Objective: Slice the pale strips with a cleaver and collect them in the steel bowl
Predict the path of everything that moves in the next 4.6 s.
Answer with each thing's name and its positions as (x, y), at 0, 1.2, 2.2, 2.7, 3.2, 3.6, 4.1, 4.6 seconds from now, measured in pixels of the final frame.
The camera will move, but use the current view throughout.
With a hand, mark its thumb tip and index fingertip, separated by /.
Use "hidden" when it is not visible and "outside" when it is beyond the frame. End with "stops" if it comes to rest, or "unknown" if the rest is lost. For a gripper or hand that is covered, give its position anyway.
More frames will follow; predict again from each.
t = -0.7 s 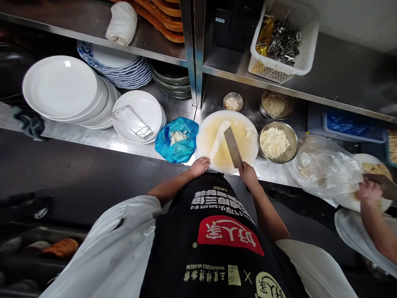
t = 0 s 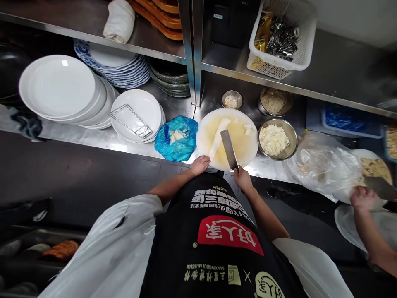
steel cleaver: (229, 150) (223, 169) (222, 165) (227, 152) (229, 135) (231, 135) (236, 125) (243, 146)
left hand: (208, 164)/(212, 163) (207, 167)/(212, 163) (207, 168)/(212, 163) (211, 162)/(213, 160) (213, 154)/(214, 154) (214, 153)/(215, 153) (214, 153)/(215, 152) (228, 124)/(231, 117)
right hand: (238, 170)/(237, 171) (235, 186)/(235, 188) (234, 181)/(234, 182) (237, 169)/(237, 171) (240, 155)/(239, 157) (243, 148)/(242, 150) (247, 140)/(247, 142) (247, 162)/(249, 168)

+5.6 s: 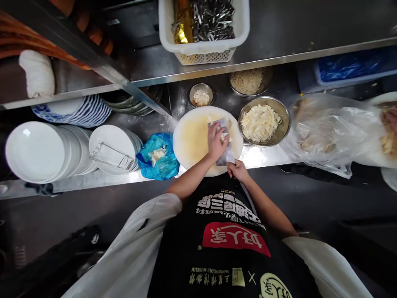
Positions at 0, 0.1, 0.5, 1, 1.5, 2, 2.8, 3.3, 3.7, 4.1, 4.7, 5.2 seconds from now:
steel cleaver: (226, 151) (245, 141) (278, 127) (229, 155) (218, 154) (221, 150) (216, 157) (223, 150) (221, 155) (223, 152) (224, 149) (218, 153)
long pale strip: (224, 135) (248, 127) hidden hidden hidden hidden hidden hidden hidden hidden hidden hidden
small pale piece: hidden hidden (216, 120) (206, 152) (204, 155) (206, 153) (204, 156) (206, 152) (206, 152) (206, 153) (208, 151) (203, 152)
left hand: (226, 137)/(225, 128) (245, 126)/(245, 118) (226, 127)/(227, 123) (201, 156)/(206, 153) (202, 160)/(206, 157) (202, 160)/(206, 156) (202, 160)/(205, 157) (202, 160)/(205, 157) (202, 160)/(206, 158) (203, 160)/(205, 158) (208, 153)/(208, 149) (199, 158)/(200, 156)
right hand: (226, 163)/(229, 168) (242, 155)/(242, 160) (277, 151)/(275, 151) (241, 168)/(243, 172) (229, 164)/(232, 167) (233, 162)/(236, 165) (229, 168)/(231, 172) (233, 163)/(236, 168) (231, 168)/(234, 173) (232, 164)/(235, 169) (232, 163)/(234, 166) (229, 167)/(231, 170)

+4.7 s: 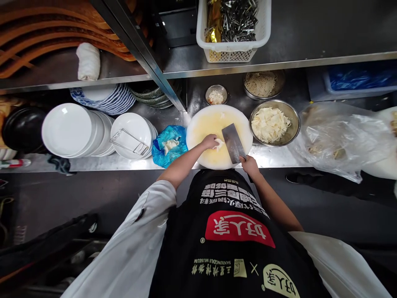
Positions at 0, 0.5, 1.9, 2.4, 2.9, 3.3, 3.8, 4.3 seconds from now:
steel cleaver: (234, 143) (229, 146) (229, 143) (227, 146) (231, 144) (233, 147) (225, 151) (226, 158)
left hand: (219, 146)/(219, 142) (210, 149)/(210, 148) (211, 152)/(213, 150) (211, 152)/(213, 151) (210, 152)/(213, 152) (211, 151)/(213, 152) (210, 151)/(212, 152) (208, 152)/(211, 152)
right hand: (241, 157)/(242, 160) (238, 159)/(239, 164) (241, 152)/(244, 156) (240, 153)/(242, 157) (243, 152)/(247, 156) (244, 162)/(245, 164) (237, 168)/(238, 167) (236, 173)/(238, 174)

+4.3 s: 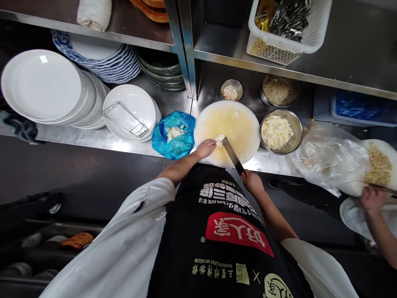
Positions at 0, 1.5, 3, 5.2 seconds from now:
steel cleaver: (233, 156) (234, 154) (253, 175) (243, 145)
long pale strip: hidden hidden (177, 128) (188, 114)
left hand: (214, 147)/(217, 147) (215, 147)/(217, 144) (182, 133)/(175, 124) (193, 113)/(189, 110)
right hand: (242, 173)/(242, 174) (243, 171)/(244, 175) (256, 200)/(253, 190) (243, 165)/(246, 158)

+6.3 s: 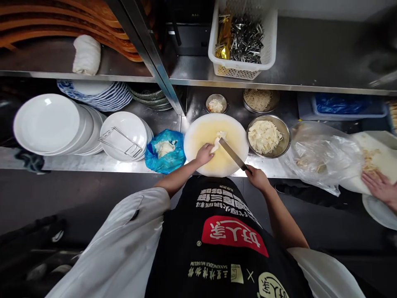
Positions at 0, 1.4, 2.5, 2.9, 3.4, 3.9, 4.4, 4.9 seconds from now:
steel cleaver: (233, 154) (235, 148) (233, 150) (218, 162) (219, 152) (225, 138) (235, 153) (234, 158)
long pale strip: (217, 142) (208, 144) (213, 142) (213, 139) (213, 143) (215, 138) (217, 133) (216, 132)
left hand: (213, 153)/(215, 147) (205, 147)/(204, 148) (205, 165)/(209, 162) (204, 171)/(207, 167) (203, 171)/(207, 168) (205, 170)/(207, 168) (205, 162)/(207, 162) (212, 140)/(210, 141)
right hand: (246, 171)/(244, 166) (246, 161)/(247, 164) (245, 164)/(246, 166) (231, 170)/(234, 173) (232, 161)/(235, 162) (236, 147)/(240, 149) (245, 165)/(248, 171) (244, 170)/(245, 174)

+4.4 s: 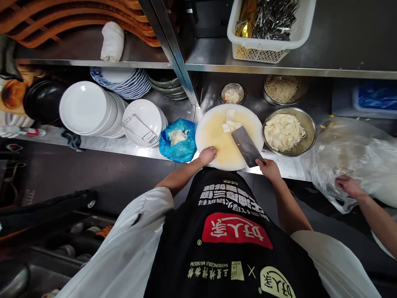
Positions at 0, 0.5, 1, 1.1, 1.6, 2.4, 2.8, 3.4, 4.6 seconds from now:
steel cleaver: (247, 147) (246, 151) (247, 151) (247, 151) (235, 151) (246, 142) (229, 154) (238, 127) (240, 133)
long pale strip: (230, 124) (229, 123) (230, 125) (228, 127) (227, 127) (227, 130) (225, 134) (222, 139) (222, 138)
left hand: (215, 153)/(217, 153) (224, 131)/(222, 132) (226, 136)/(227, 136) (222, 144)/(224, 143) (217, 157)/(221, 154) (220, 150)/(221, 150) (213, 160)/(213, 159) (213, 160)/(213, 160) (215, 156)/(216, 157)
right hand: (257, 160)/(259, 166) (256, 165)/(257, 169) (255, 165)/(256, 170) (255, 165)/(256, 170) (249, 161)/(251, 165) (256, 155)/(259, 162) (243, 161)/(245, 164) (250, 136)/(254, 138) (251, 143)/(255, 145)

